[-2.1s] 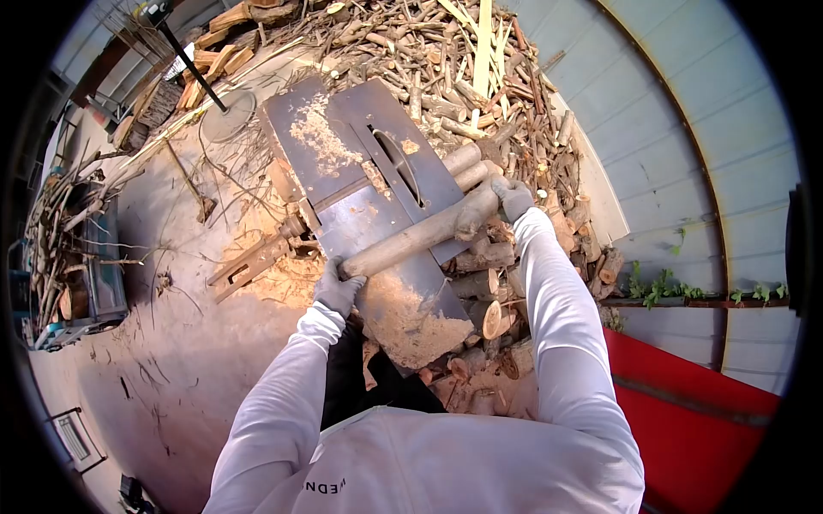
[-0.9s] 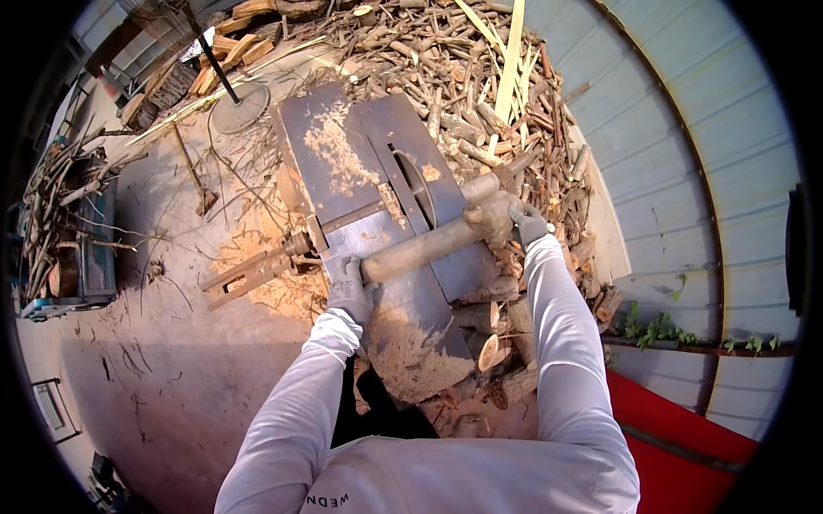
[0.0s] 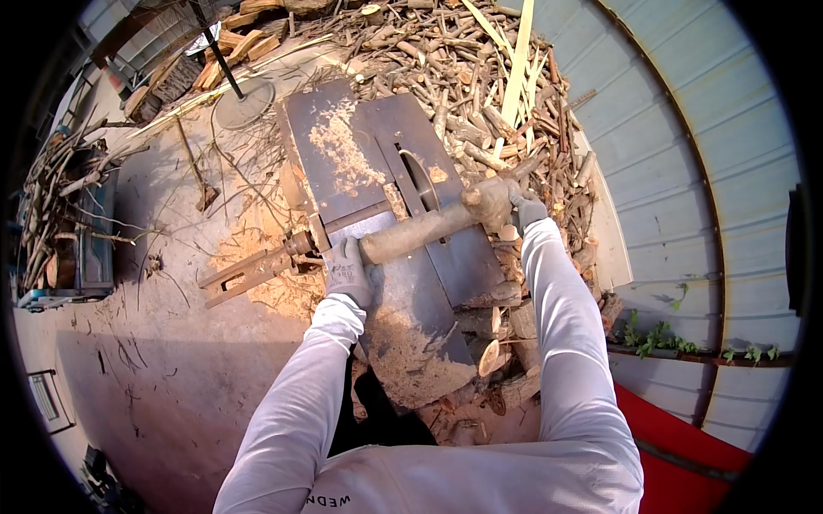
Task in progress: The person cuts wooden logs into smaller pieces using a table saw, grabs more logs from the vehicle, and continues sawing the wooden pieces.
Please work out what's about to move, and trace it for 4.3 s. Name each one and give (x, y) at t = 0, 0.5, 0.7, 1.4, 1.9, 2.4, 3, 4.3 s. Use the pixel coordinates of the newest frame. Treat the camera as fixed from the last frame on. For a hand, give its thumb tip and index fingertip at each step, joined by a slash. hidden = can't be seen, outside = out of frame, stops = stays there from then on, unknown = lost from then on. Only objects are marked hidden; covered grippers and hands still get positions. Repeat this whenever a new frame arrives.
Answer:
short log with knobby end: (437, 225) (435, 214) (439, 219) (483, 373) (532, 430) (580, 456) (622, 443) hidden
short straight sawn log piece: hidden hidden hidden (411, 358) (484, 414) (548, 455) (637, 408) hidden
left hand: (367, 268)/(351, 237) (362, 256)/(346, 226) (366, 262)/(353, 233) (389, 377)/(374, 335) (468, 420)/(458, 429) (530, 453)/(535, 466) (613, 440)/(610, 420) (169, 466)/(164, 456)
right hand: (510, 189)/(509, 193) (508, 183)/(505, 183) (514, 184)/(510, 191) (531, 374)/(522, 371) (551, 455)/(540, 434) (574, 481)/(579, 458) (614, 472)/(616, 447) (152, 388)/(154, 368)

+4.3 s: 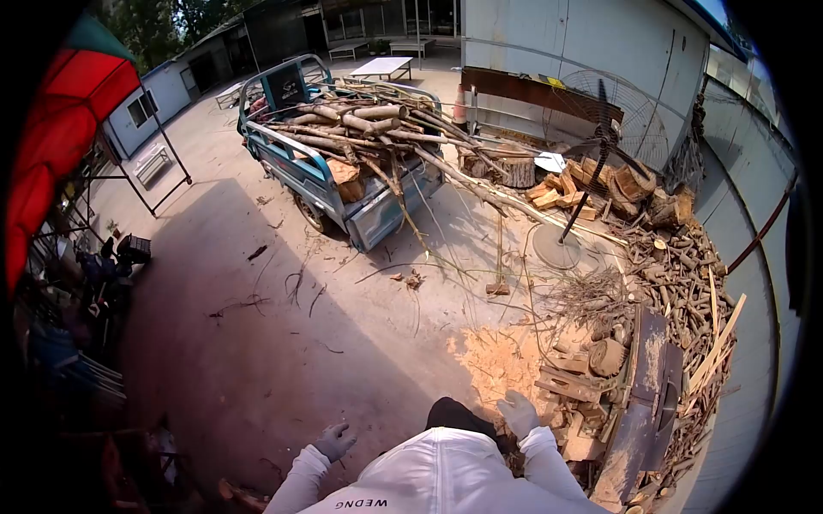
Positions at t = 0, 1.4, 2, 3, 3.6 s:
long thick forked branch: (354, 122) (354, 122) (335, 115) (365, 144) (400, 160)
left hand: (359, 441)/(348, 426) (288, 255)/(288, 262) (294, 142)/(296, 142) (355, 126)/(365, 129) (358, 158)/(389, 149)
right hand: (502, 403)/(510, 393) (387, 129)/(392, 111) (353, 115)/(364, 112) (419, 251)/(441, 229) (362, 371)/(385, 374)

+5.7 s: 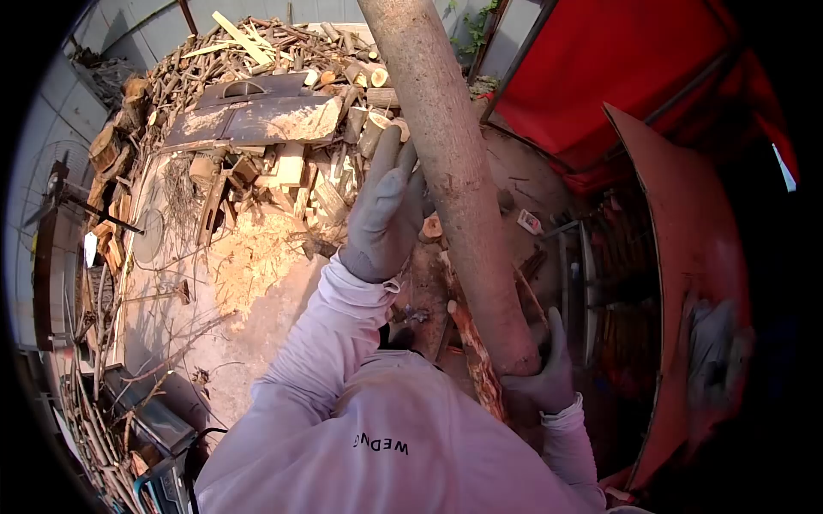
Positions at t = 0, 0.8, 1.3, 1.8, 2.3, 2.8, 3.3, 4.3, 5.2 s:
long thick forked branch: (450, 154) (437, 98) (394, 66) (389, 79) (381, 75) (379, 81) (382, 86) (380, 85) (370, 85)
left hand: (393, 165)/(404, 115) (457, 96)/(468, 96) (439, 84)/(447, 83) (435, 94)/(430, 90) (406, 80)/(408, 82) (403, 82)/(400, 86) (431, 85)/(424, 90) (418, 85)/(414, 91) (403, 84)/(403, 95)
right hand: (498, 388)/(546, 315) (546, 290)/(564, 278) (540, 204)/(550, 182) (562, 138)/(557, 124) (551, 113)/(545, 106) (541, 114)/(535, 110) (534, 115)/(527, 109) (526, 115)/(514, 108) (514, 115)/(503, 107)

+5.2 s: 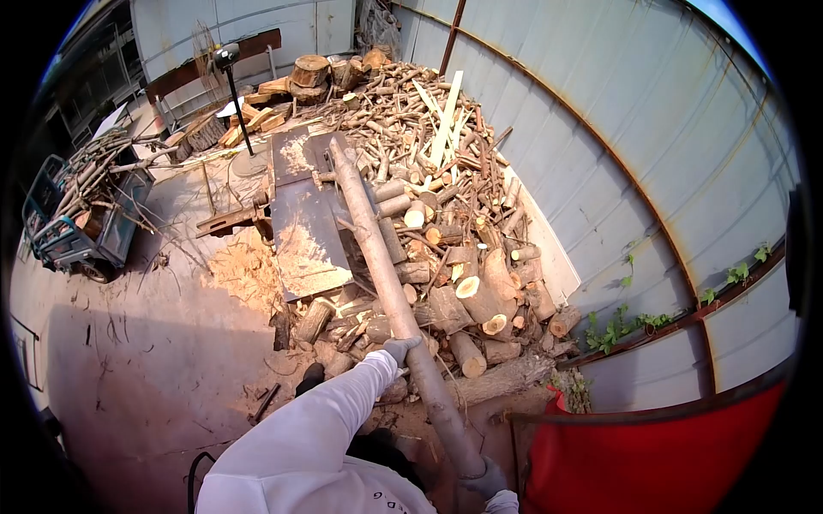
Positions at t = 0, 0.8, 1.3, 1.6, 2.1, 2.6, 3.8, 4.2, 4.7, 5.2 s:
long thick forked branch: (393, 298) (402, 316) (406, 322) (405, 322) (408, 316) (408, 315) (414, 310) stops
left hand: (418, 334)/(415, 340) (442, 372)/(442, 370) (436, 376)/(448, 377) (451, 397)/(461, 399) (445, 375)/(451, 373) (450, 378)/(457, 380) (448, 350)/(454, 351) (444, 350)/(452, 354) (455, 351)/(463, 354) (451, 345)/(459, 348)
right hand: (461, 478)/(478, 456) outside/(498, 487) outside/(495, 503) outside/(504, 507) outside/(503, 500) outside/(503, 498) (481, 501)/(503, 475) (478, 503)/(500, 478) (495, 508)/(519, 479) (490, 504)/(511, 478)

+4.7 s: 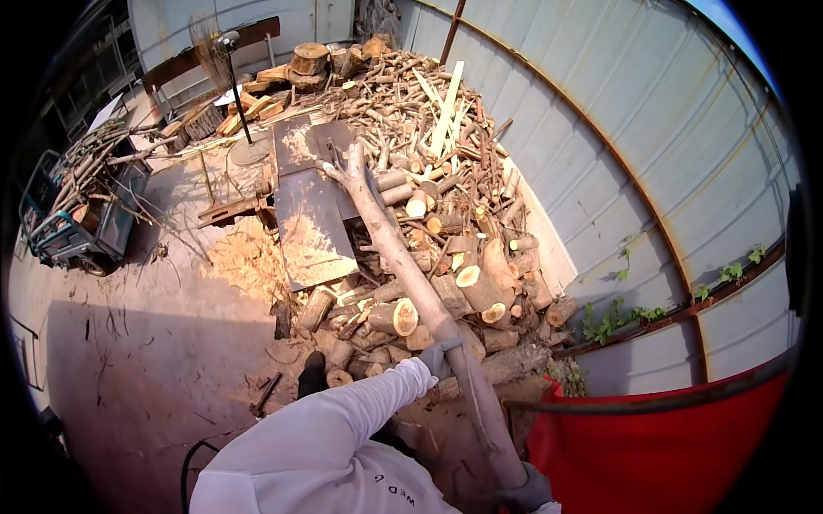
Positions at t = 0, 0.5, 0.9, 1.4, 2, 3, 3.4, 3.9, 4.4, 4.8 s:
long thick forked branch: (423, 296) (422, 295) (423, 298) (420, 292) (419, 290) (372, 317) (329, 310) (324, 310) (327, 305) (315, 290)
left hand: (460, 339)/(467, 342) (457, 333)/(463, 336) (462, 339)/(469, 342) (455, 332)/(461, 335) (456, 333)/(461, 336) (434, 399)/(442, 396) (371, 380)/(384, 382) (365, 385)/(367, 379) (361, 366)/(359, 363) (348, 336)/(356, 334)
right hand: (499, 492)/(521, 463) (495, 488)/(513, 463) (503, 497)/(522, 467) (491, 490)/(512, 463) (495, 492)/(515, 462) outside/(508, 513) outside/(453, 512) outside outside/(419, 502) (389, 509)/(419, 484)

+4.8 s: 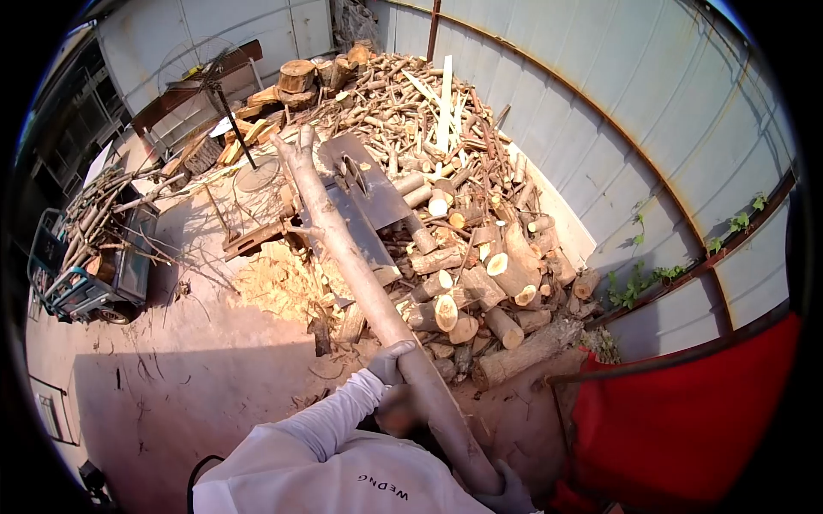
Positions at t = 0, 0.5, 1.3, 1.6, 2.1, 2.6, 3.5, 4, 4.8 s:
long thick forked branch: (373, 302) (454, 306) (454, 309) (457, 302) (461, 292) (460, 287) (456, 281) (451, 278) (450, 273)
left hand: (411, 340)/(416, 336) (500, 384)/(512, 382) (497, 359)/(505, 359) (500, 345)/(507, 342) (500, 330)/(510, 330) (497, 320)/(504, 320) (488, 307)/(493, 307) (482, 301)/(489, 302) (473, 290)/(482, 292)
right hand: (477, 493)/(500, 464) outside/(537, 491) (549, 498)/(552, 475) (554, 486)/(558, 462) (565, 473)/(567, 449) (562, 465)/(563, 440) (554, 453)/(557, 431) (548, 448)/(550, 427) (542, 438)/(547, 416)

